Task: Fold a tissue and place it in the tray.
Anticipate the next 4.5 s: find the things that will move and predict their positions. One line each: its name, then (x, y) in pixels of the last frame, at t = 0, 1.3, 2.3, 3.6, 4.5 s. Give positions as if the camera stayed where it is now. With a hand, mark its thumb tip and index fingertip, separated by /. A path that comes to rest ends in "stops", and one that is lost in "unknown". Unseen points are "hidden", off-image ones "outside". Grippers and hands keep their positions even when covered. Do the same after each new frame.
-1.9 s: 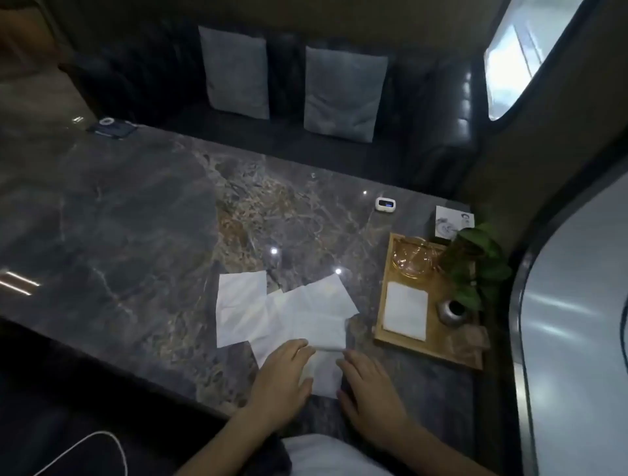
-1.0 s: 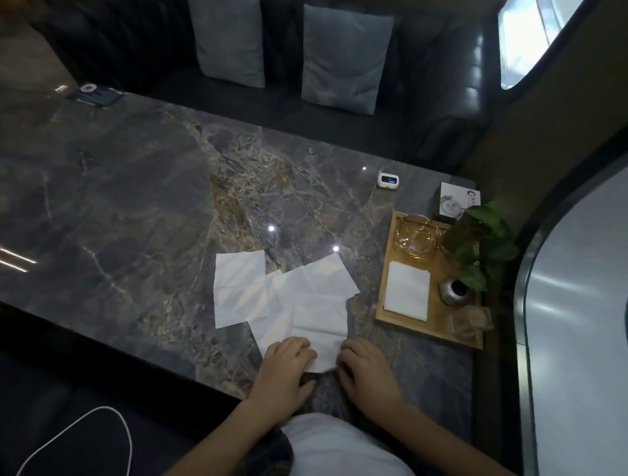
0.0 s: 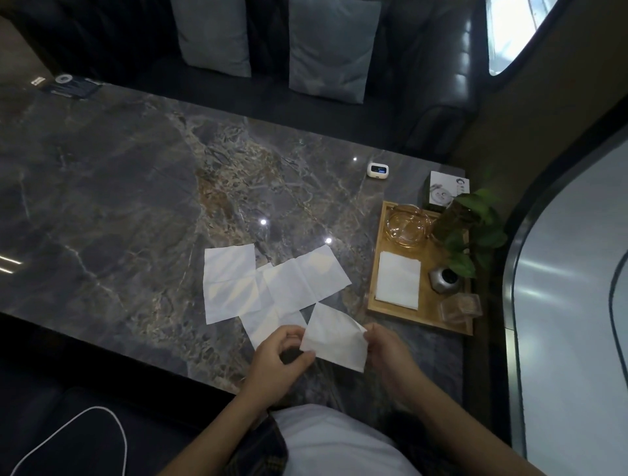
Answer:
white paper tissue: (336, 337) (325, 366) (335, 340) (404, 272) (403, 272)
left hand: (314, 353)/(309, 335) (315, 347)/(318, 350) (308, 345)/(312, 343) (390, 249)/(388, 248) (389, 252)/(383, 251)
right hand: (362, 337)/(361, 342) (327, 349)/(321, 346) (362, 325)/(352, 332) (417, 305)/(412, 310) (413, 302)/(411, 313)

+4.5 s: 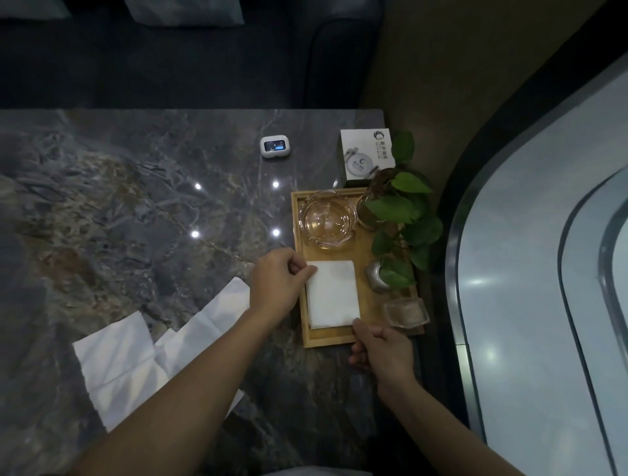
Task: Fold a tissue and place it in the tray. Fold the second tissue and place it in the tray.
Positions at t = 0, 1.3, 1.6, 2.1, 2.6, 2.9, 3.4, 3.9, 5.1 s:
white paper tissue: (206, 326) (206, 326) (206, 326) (221, 339) (214, 348) (214, 370) (252, 444) (253, 438) (257, 429)
left hand: (312, 268)/(304, 270) (221, 451)/(197, 411) (221, 451)/(198, 407) (226, 438)/(206, 395) (231, 424)/(220, 385) (240, 407)/(227, 373) (238, 421)/(245, 412) (228, 419)/(234, 407) (245, 448)/(232, 419)
right hand: (354, 321)/(355, 333) (257, 434)/(244, 386) (249, 410)/(242, 360) (251, 387)/(241, 344) (245, 392)/(235, 357) (235, 411)/(217, 401) (243, 423)/(229, 403) (242, 467)/(231, 406) (261, 403)/(258, 405)

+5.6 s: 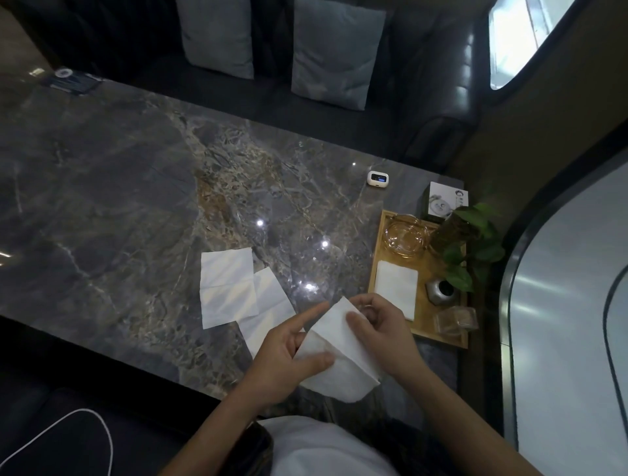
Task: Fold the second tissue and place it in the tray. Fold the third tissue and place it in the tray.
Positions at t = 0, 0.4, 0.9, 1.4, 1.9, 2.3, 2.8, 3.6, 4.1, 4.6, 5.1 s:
white paper tissue: (339, 351) (325, 349) (319, 346) (332, 344) (344, 340) (359, 326) (378, 306) (395, 291) stops
left hand: (333, 356)/(330, 304) (319, 341)/(316, 321) (312, 335)/(308, 322) (324, 336)/(317, 329) (337, 339)/(334, 321) (339, 328)/(340, 326) (359, 286)/(360, 286) (391, 262)/(387, 263) (391, 264)/(382, 262) (358, 290)/(350, 289) (288, 333)/(283, 322)
right hand: (350, 312)/(348, 304) (346, 308)/(333, 306) (336, 330)/(333, 329) (341, 322)/(337, 324) (355, 316)/(354, 320) (378, 307)/(375, 310) (406, 309)/(403, 318) (411, 309)/(406, 315) (415, 305)/(414, 318) (396, 308)/(390, 309) (325, 332)/(321, 309)

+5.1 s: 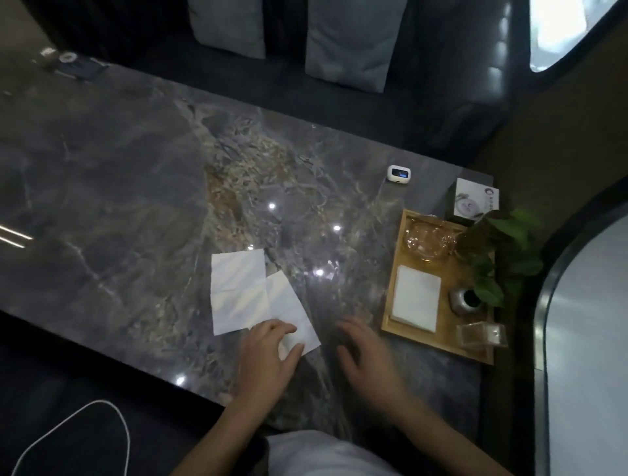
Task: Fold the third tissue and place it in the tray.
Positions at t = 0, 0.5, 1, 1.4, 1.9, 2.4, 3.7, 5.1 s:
white paper tissue: (287, 314) (286, 317) (299, 336) (300, 341) (300, 333) (315, 338) (354, 358) (410, 308)
left hand: (301, 345)/(296, 333) (291, 372)/(287, 352) (305, 390)/(294, 341) (296, 357)/(294, 344) (291, 336)/(294, 327) (299, 334)/(299, 316) (350, 346)/(345, 331) (398, 276)/(397, 274)
right hand: (341, 346)/(336, 320) (316, 372)/(303, 337) (319, 360)/(309, 355) (329, 339)/(319, 334) (329, 342)/(337, 309) (342, 343)/(349, 297) (364, 341)/(367, 344) (441, 323)/(434, 326)

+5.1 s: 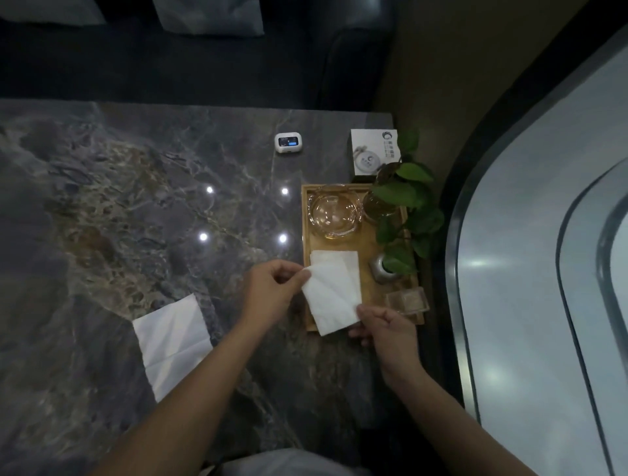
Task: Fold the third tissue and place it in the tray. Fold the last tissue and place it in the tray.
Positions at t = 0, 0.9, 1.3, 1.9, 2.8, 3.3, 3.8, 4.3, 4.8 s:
white paper tissue: (332, 296) (336, 283) stops
white paper tissue: (174, 344) (174, 344) (174, 344) (179, 343) (209, 357) (204, 373) (229, 397) (240, 399) (262, 390)
left hand: (305, 272)/(304, 270) (324, 252)/(315, 253) (303, 292)/(295, 279) (206, 377)/(196, 342) (195, 416)/(202, 410) (193, 422)/(199, 425) (184, 408)/(187, 428) (172, 396)/(201, 389) (212, 435)/(200, 393)
right hand: (361, 307)/(356, 311) (356, 303)/(356, 313) (346, 316)/(351, 324) (262, 362)/(252, 330) (233, 398)/(236, 396) (221, 410)/(218, 390) (235, 407)/(234, 400) (242, 428)/(234, 418) (247, 409)/(238, 402)

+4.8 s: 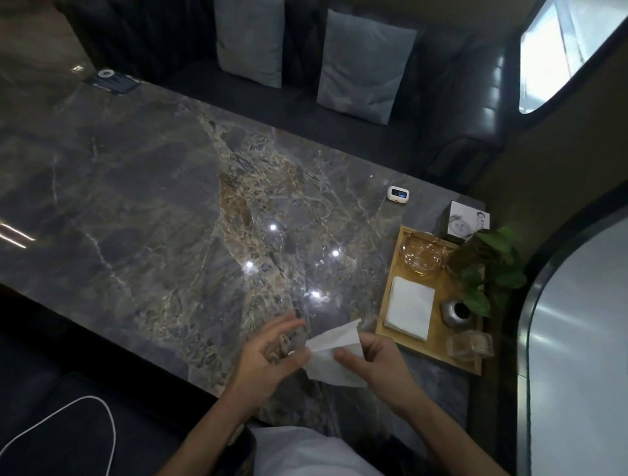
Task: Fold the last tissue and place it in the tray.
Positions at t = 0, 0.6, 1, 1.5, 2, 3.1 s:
white paper tissue: (335, 355) (328, 351) (340, 367) (360, 338) (392, 316) (412, 306)
left hand: (312, 351)/(307, 322) (319, 351)/(321, 349) (328, 343)/(332, 338) (338, 327)/(342, 326) (372, 292)/(375, 295) (405, 280)/(403, 279)
right hand: (336, 351)/(330, 342) (333, 358)/(347, 310) (343, 347)/(349, 367) (383, 328)/(381, 351) (419, 328)/(413, 331) (428, 333)/(424, 335)

